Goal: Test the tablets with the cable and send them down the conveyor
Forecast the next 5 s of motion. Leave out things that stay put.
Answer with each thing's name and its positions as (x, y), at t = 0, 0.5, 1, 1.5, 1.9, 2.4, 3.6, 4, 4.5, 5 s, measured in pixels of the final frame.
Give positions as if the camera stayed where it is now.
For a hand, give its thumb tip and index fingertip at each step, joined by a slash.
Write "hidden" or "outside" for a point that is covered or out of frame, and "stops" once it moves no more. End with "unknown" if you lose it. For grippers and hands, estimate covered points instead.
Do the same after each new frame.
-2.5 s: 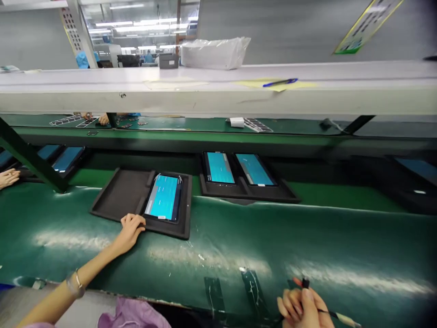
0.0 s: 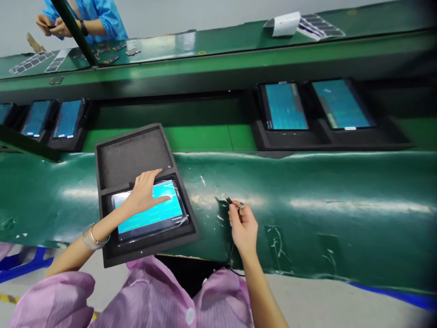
black USB test cable: (234, 205) (221, 206) (220, 211) (198, 226) (213, 224) (219, 218) (222, 221) (219, 225) (230, 235) (230, 244)
black foam tray: (142, 191) (146, 202) (146, 202) (145, 216) (146, 217) (149, 213) stops
tablet with teal screen: (149, 210) (151, 222) (150, 223) (152, 249) (157, 243) (164, 242) (169, 242) (169, 242) (169, 242) (171, 248)
left hand: (167, 196)/(161, 170) (162, 203)/(159, 187) (149, 206)/(147, 198) (148, 216)/(148, 220) (150, 213)/(151, 218) (132, 220)/(134, 211) (163, 237)/(164, 220) (177, 234)/(180, 217) (193, 247)/(200, 227) (138, 236)/(132, 223)
right hand: (231, 206)/(230, 205) (223, 210)/(220, 208) (217, 214)/(214, 214) (191, 230)/(191, 222) (209, 222)/(204, 223) (211, 219)/(215, 226) (210, 219)/(219, 228) (209, 222)/(217, 231) (218, 231)/(226, 241) (218, 240)/(225, 248)

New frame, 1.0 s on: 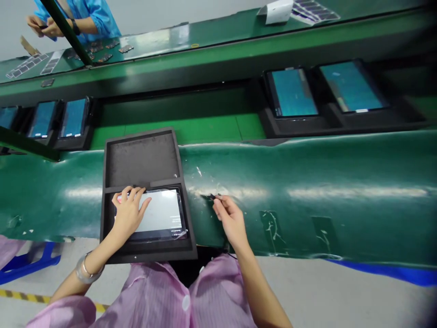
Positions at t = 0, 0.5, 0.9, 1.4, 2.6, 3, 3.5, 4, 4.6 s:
black USB test cable: (216, 199) (196, 215) (210, 211) (216, 206) (218, 208) (216, 212) (226, 221) (227, 229) (245, 296)
black foam tray: (145, 194) (145, 208) (145, 208) (149, 204) (149, 204) (149, 204) (149, 204) (149, 204) (155, 211)
tablet with teal screen: (150, 215) (153, 238) (157, 232) (164, 232) (168, 231) (168, 231) (168, 231) (172, 237) (175, 231)
left hand: (148, 199)/(146, 191) (148, 207)/(149, 212) (149, 204)/(151, 210) (132, 211)/(134, 203) (162, 226)/(162, 210) (175, 222)/(178, 206) (191, 234)/(197, 214) (139, 226)/(132, 215) (119, 239)/(109, 220)
right hand: (213, 202)/(211, 203) (189, 219)/(190, 211) (206, 210)/(202, 211) (208, 207)/(213, 214) (207, 207)/(217, 215) (206, 210)/(214, 218) (215, 217)/(223, 226) (215, 225)/(223, 234) (306, 299)/(286, 294)

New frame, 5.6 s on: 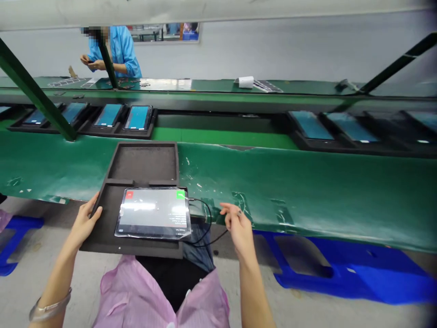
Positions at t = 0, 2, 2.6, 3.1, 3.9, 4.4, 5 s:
black USB test cable: hidden (204, 202) (205, 207) (204, 210) (201, 215) (205, 210) (223, 288)
black foam tray: (139, 193) (148, 181) (148, 181) (148, 181) (148, 181) (148, 181) (146, 191)
left hand: (101, 206)/(96, 194) (99, 180)/(104, 171) (143, 210)/(152, 195) (127, 204)/(138, 197) (144, 190)/(152, 179) (189, 224)/(191, 211) (106, 181)/(104, 170)

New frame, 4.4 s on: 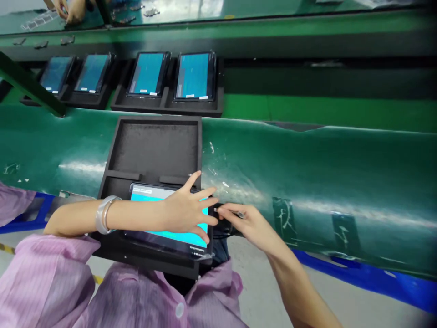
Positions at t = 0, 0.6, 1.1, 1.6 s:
black USB test cable: (232, 228) (241, 300) (255, 300) (268, 296)
black foam tray: (154, 187) (154, 186) (247, 219) (302, 225)
tablet with teal screen: (169, 219) (162, 212) (283, 244) (366, 267)
left hand: (209, 241)/(212, 223) (103, 179)/(101, 163) (208, 257)/(216, 236) (228, 227)/(222, 221)
right hand: (224, 204)/(227, 217) (296, 290)/(282, 305) (305, 297)/(281, 297) (336, 318)/(310, 312)

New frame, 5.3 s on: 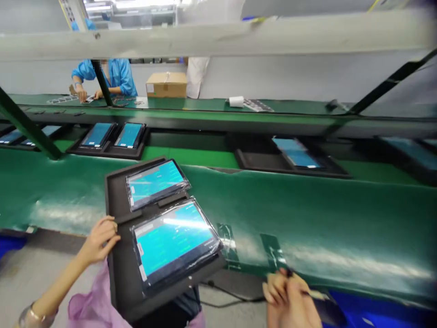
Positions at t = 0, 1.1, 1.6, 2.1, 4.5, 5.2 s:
black USB test cable: (239, 299) (170, 247) (166, 242) (172, 246) outside (199, 321)
black foam tray: (158, 223) (119, 218) (118, 217) (119, 221) (121, 210) (141, 217)
tablet with teal screen: (175, 240) (115, 248) (118, 252) (119, 254) (119, 241) (158, 238)
tablet with teal screen: (156, 183) (137, 183) (138, 185) (140, 187) (137, 182) (144, 183)
left hand: (117, 236)/(116, 243) (77, 225)/(80, 215) (82, 232)/(81, 224) (81, 201)/(83, 193) (68, 254)/(83, 246) (103, 256)/(105, 232)
right hand: (274, 268)/(273, 274) (164, 230)/(168, 240) (162, 224)/(163, 236) (213, 202)/(210, 203) (230, 315)/outside (236, 311)/(222, 300)

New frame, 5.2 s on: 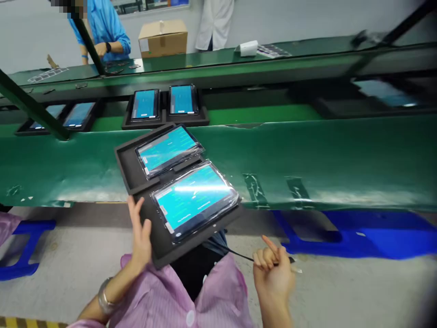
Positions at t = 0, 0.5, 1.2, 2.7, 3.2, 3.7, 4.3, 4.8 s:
black USB test cable: (242, 256) (252, 256) (248, 244) (301, 164) (268, 134) (243, 111) (196, 116) hidden
black foam tray: (172, 182) (192, 183) (214, 184) (266, 121) (248, 90) (229, 58) stops
tablet with teal screen: (195, 198) (225, 190) (255, 175) (288, 91) (266, 66) (243, 40) stops
tablet with teal screen: (168, 150) (177, 153) (187, 161) (241, 115) (227, 87) (213, 57) stops
left hand: (148, 219)/(143, 200) (201, 220)/(205, 204) (173, 212)/(168, 206) (152, 123)/(156, 120) (136, 122)/(139, 120) (132, 110)/(130, 106) (177, 114)/(180, 106) (101, 116)/(100, 114)
right hand: (278, 244)/(261, 238) (250, 246)/(237, 254) (304, 223)/(295, 223) (285, 157)/(292, 160) unknown

